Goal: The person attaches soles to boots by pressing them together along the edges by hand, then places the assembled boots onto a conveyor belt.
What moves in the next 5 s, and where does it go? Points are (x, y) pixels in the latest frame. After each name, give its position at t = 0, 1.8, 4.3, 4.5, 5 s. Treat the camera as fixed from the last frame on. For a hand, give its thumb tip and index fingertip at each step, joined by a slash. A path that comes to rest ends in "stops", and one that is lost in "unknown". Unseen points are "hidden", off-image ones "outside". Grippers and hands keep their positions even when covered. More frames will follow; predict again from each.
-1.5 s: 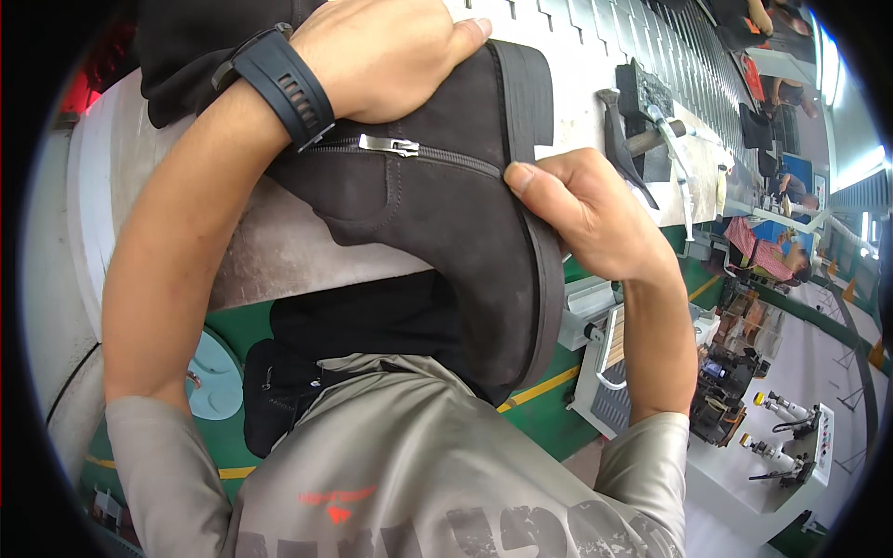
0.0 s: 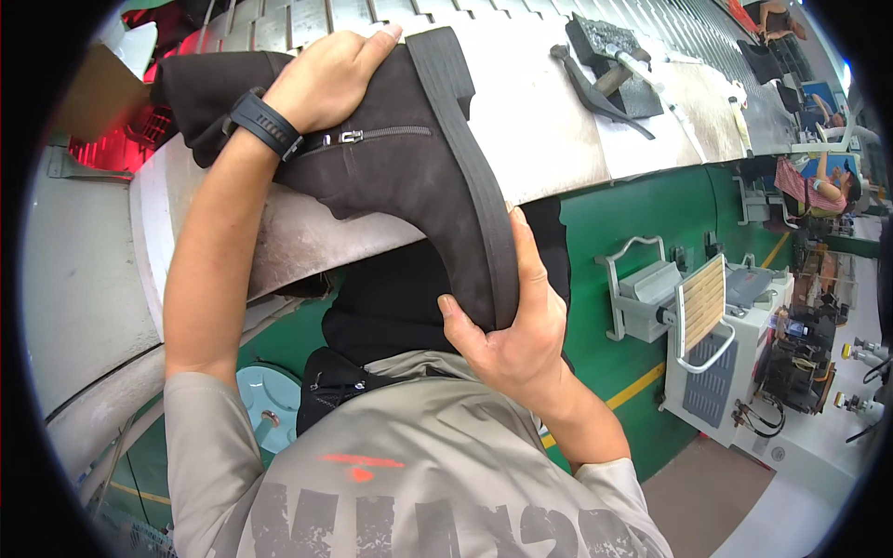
black zippered boot with sole: (384, 153) (363, 137) outside stops
left hand: (392, 36)/(384, 39) (494, 321)/(495, 159) (249, 123)/(230, 99) (231, 107)/(195, 90) (228, 77)/(221, 71)
right hand: (454, 291)/(524, 202) (461, 198)/(489, 126) (527, 237)/(528, 231) (525, 236)/(527, 231) (532, 238)/(535, 232)

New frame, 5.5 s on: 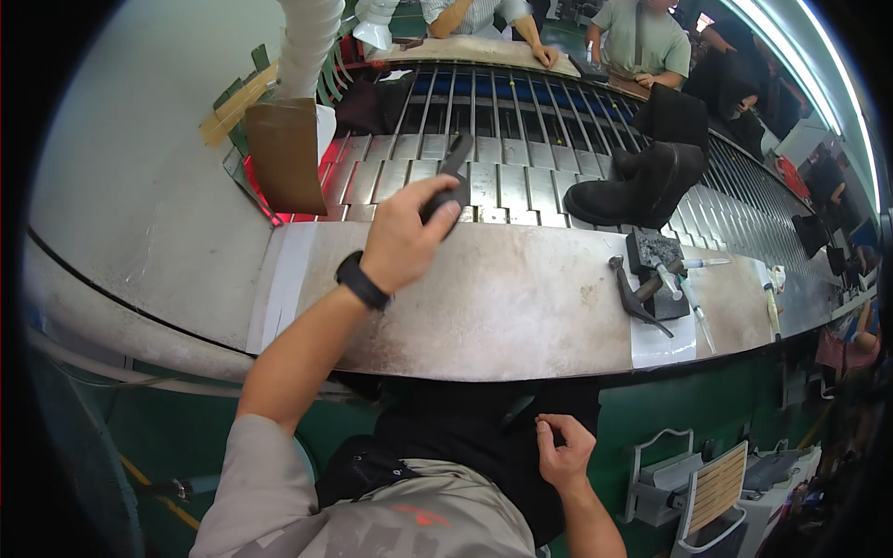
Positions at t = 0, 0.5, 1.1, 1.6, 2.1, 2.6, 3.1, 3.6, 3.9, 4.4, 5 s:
black rubber sole: (449, 184) (494, 286) (494, 286) (494, 286) (494, 286) (494, 286) (494, 286) (494, 286) (494, 286) (471, 286) (455, 417)
black suede boot upper: (374, 105) (374, 105) (366, 101) (459, 58) (567, 170) (595, 485) (634, 492) (592, 474) (605, 468) (579, 440) (580, 443)
left hand: (454, 203)/(451, 182) (438, 163)/(421, 138) (379, 104)/(363, 86) (434, 76)/(429, 41) (321, 212)/(338, 143) (533, 468)/(541, 428) (569, 430)/(582, 345) (591, 474)/(615, 415) (596, 459)/(619, 392) (481, 183)/(488, 190) (434, 340)/(482, 365)
right hand: (547, 418)/(547, 412) (541, 293)/(546, 286) (534, 300)/(540, 296) (534, 287)/(536, 290) (505, 360)/(508, 332) (541, 477)/(576, 450) (631, 465)/(600, 444) (574, 456)/(584, 419) (597, 438)/(646, 407) (602, 425)/(553, 419) (583, 439)/(550, 423)

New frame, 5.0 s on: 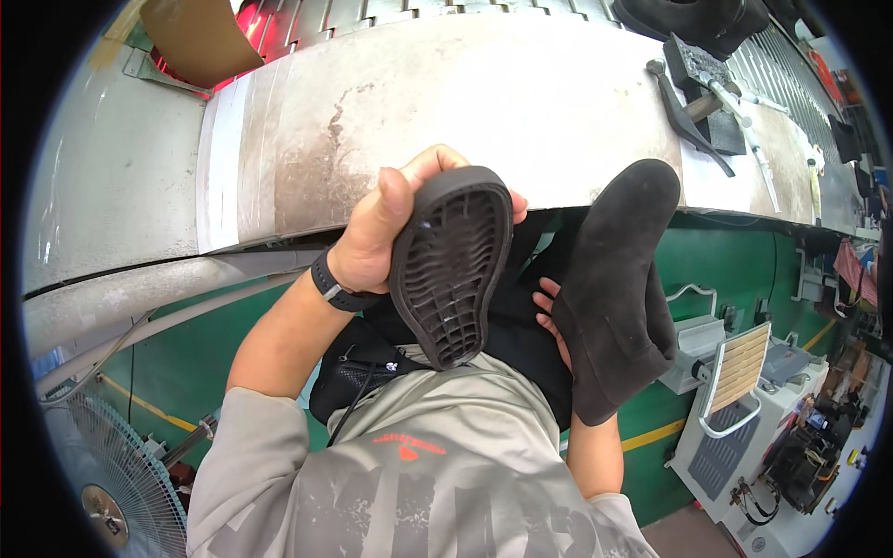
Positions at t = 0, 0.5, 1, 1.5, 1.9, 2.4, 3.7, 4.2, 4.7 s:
black rubber sole: (451, 272) (467, 277) (444, 277) (485, 218) (491, 229) (492, 230) (525, 206) (557, 239) (569, 236)
black suede boot upper: (614, 300) (614, 305) (616, 322) (523, 343) (523, 354) (533, 353) (538, 352) (592, 337) (586, 342)
left hand: (391, 160)/(476, 191) (438, 146)/(520, 172) (340, 285)/(476, 154) (406, 424)/(534, 134) (467, 388)/(552, 150) (470, 384)/(552, 156) (547, 263)/(557, 131) (539, 308)/(552, 175) (536, 298)/(560, 204)
right hand: (616, 294)/(575, 270) (632, 297)/(572, 274) (597, 302)/(551, 311) (617, 299)/(544, 210) (607, 359)/(605, 217) (672, 281)/(573, 208) (493, 284)/(518, 246) (583, 308)/(561, 270) (587, 321)/(571, 279)

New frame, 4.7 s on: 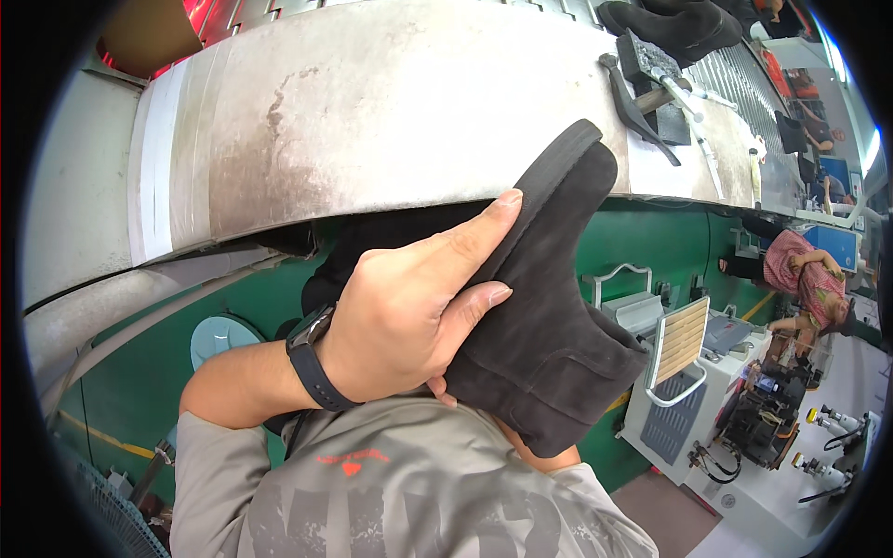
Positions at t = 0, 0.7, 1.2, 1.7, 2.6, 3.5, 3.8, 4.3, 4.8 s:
black rubber sole: (519, 223) (501, 244) (416, 329) (625, 22) (651, 35) (623, 21) (608, 10) (546, 47) (532, 14)
black suede boot upper: (547, 328) (555, 321) (549, 347) (479, 103) (489, 108) (474, 110) (480, 84) (446, 108) (432, 110)
left hand: (492, 288)/(518, 192) (510, 131)/(517, 88) (675, 210)/(645, 140) (584, 59)/outside (539, 86)/outside (527, 80)/outside (522, 78)/outside (514, 52)/outside (489, 46)/outside
right hand: (548, 308)/(523, 266) (528, 312)/(505, 257) (507, 303)/(498, 233) (471, 123)/(574, 70) outside outside outside outside (506, 14)/outside

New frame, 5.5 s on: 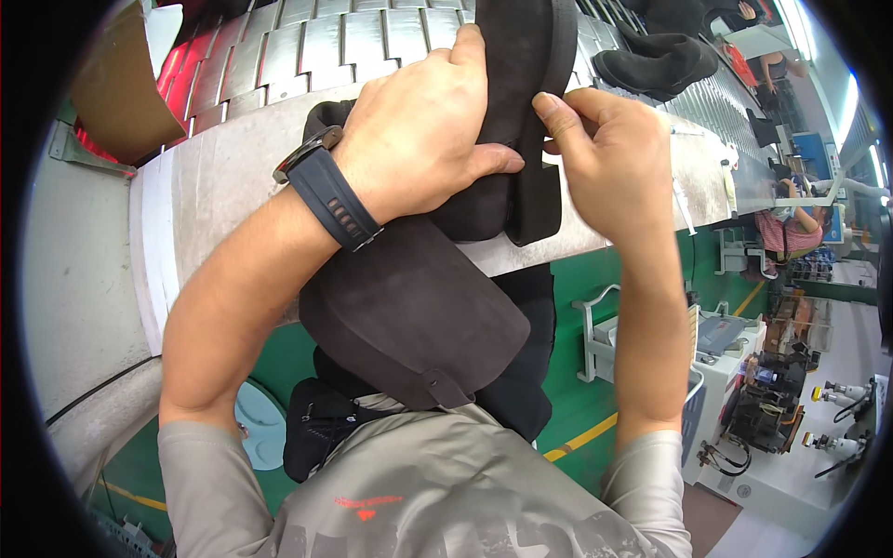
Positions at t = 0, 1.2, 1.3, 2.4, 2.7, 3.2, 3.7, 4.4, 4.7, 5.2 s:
black rubber sole: (546, 126) (548, 112) (550, 116) (558, 133) (641, 186) (603, 173) (618, 150) (613, 118) (611, 115) (643, 127)
black suede boot upper: (453, 216) (454, 219) (455, 220) (416, 187) (519, 160) (494, 159) (490, 148) (469, 128) (459, 128) (493, 160)
left hand: (499, 154)/(468, 29) (496, 172)/(469, 34) (495, 174)/(468, 35) (463, 153)/outside (630, 140)/(579, 2) (582, 125)/(580, 15) (607, 139)/(580, 11) (588, 102)/outside (552, 87)/outside (557, 116)/outside
right hand: (545, 91)/(566, 118) outside/(585, 60) outside/(586, 56) (533, 295)/(545, 195) (688, 128)/(621, 62) (696, 97)/(687, 79) (709, 76)/(687, 46) (688, 47)/outside (681, 40)/outside (696, 52)/(669, 3)

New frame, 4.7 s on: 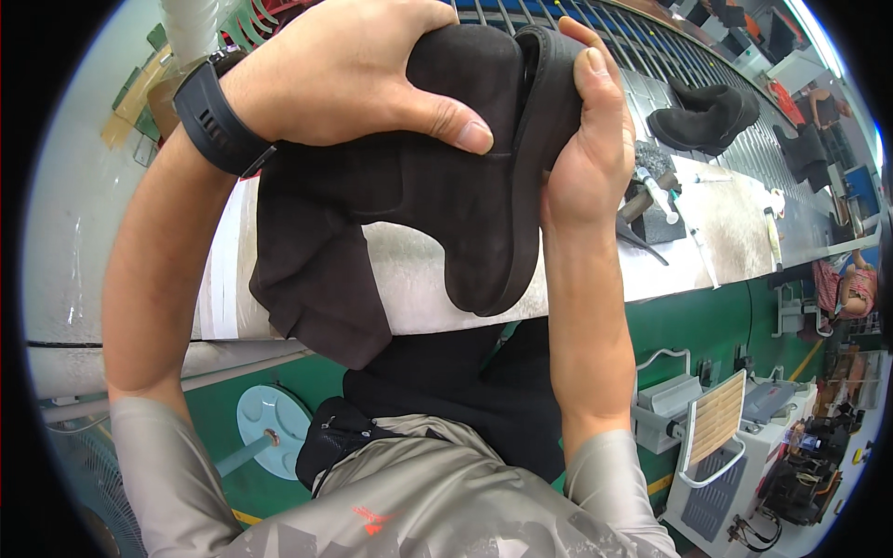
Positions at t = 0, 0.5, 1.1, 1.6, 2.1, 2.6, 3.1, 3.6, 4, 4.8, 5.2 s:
black rubber sole: (540, 153) (555, 157) (622, 191) (646, 362) (566, 424) (604, 447) (525, 397) (535, 382) (530, 341) (521, 290) (481, 283)
black suede boot upper: (398, 181) (413, 203) (511, 217) (551, 365) (422, 416) (456, 385) (417, 381) (434, 382) (428, 326) (434, 325) (437, 231)
left hand: (465, 139)/(439, 35) (465, 163)/(454, 34) (468, 301)/(485, 105) (488, 403)/(512, 249) (424, 451)/(476, 415) (425, 429)/(512, 380) (439, 449)/(455, 423) (472, 458)/(483, 444) (441, 399)/(460, 371) (476, 282)/(518, 203) (450, 351)/(442, 247)
right hand: (595, 60)/(557, 31) (590, 66)/(572, 27) (633, 210)/(626, 99) (617, 455)/(659, 313) (556, 532)/(590, 508) (557, 538)/(616, 479) (569, 493)/(553, 380) (563, 466)/(558, 420) (533, 411)/(550, 347) (476, 357)/(518, 310) (487, 363)/(485, 314)

